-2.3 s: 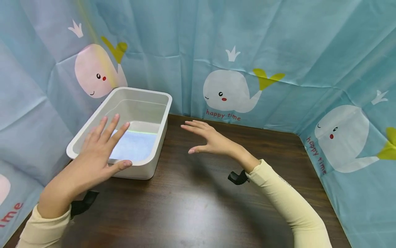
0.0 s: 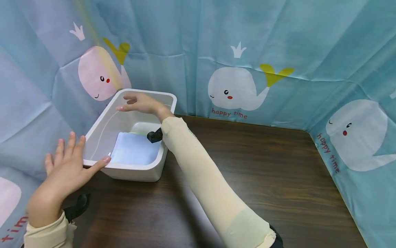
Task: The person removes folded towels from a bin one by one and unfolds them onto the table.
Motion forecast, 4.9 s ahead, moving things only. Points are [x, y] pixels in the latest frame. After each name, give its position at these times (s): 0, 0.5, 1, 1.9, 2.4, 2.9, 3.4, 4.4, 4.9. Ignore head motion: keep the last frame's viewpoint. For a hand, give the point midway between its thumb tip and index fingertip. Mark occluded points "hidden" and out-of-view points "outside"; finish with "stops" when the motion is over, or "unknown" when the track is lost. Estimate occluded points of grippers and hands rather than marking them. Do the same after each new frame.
light blue towel: [134, 149] [134, 149] [134, 149] [134, 149] [128, 150] [127, 150] [128, 150] [127, 149] [125, 147]
right hand: [115, 103] [117, 113] [120, 124] [114, 132] [114, 133] [115, 135] [115, 135] [113, 134] [108, 129]

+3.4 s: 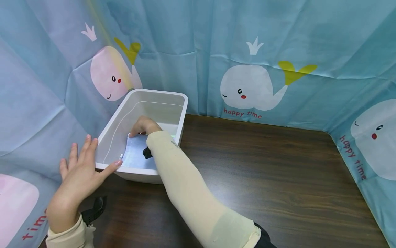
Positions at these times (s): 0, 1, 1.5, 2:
light blue towel: [139, 154] [138, 153] [136, 151] [136, 143]
right hand: [126, 136] [124, 136] [119, 130] [112, 118]

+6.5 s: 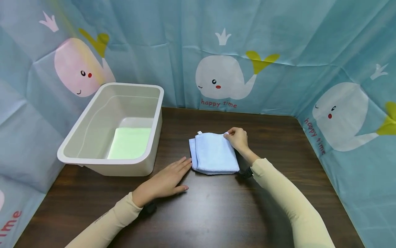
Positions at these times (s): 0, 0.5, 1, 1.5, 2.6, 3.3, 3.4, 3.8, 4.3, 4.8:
light blue towel: [214, 153] [216, 152] [217, 152] [216, 149] [213, 153] [225, 154] [226, 154] [224, 152] stops
right hand: [223, 135] [225, 134] [225, 132] [198, 157] [212, 149] [259, 145] [262, 147] [263, 162] [263, 165] [258, 155]

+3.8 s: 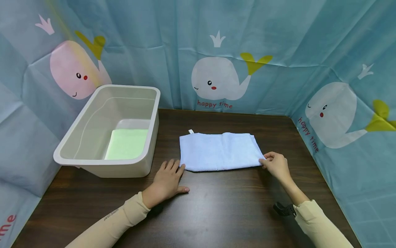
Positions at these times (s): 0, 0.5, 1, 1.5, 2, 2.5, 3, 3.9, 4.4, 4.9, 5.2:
light blue towel: [220, 152] [219, 152] [219, 151] [217, 151] [217, 150] [217, 151] [223, 166] [223, 177] [223, 176] [221, 170] [220, 169]
left hand: [182, 179] [182, 178] [181, 177] [180, 174] [180, 172] [184, 165] [187, 163] [179, 195] stops
right hand: [259, 160] [258, 163] [254, 154] [246, 134] [243, 133] [240, 154] [247, 194] [239, 149] [250, 143] [254, 135] [252, 135]

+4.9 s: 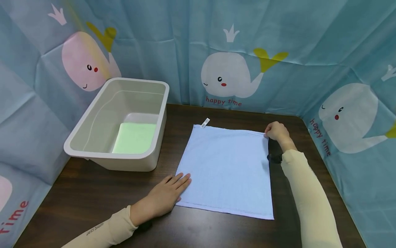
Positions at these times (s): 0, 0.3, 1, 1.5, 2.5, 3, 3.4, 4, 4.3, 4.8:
light blue towel: [227, 169] [227, 168] [221, 163] [220, 162] [218, 161] stops
left hand: [182, 190] [183, 190] [181, 188] [178, 185] [174, 185] [173, 190] [173, 189] [175, 186] stops
right hand: [263, 135] [261, 135] [249, 127] [251, 127] [249, 126] [248, 127] stops

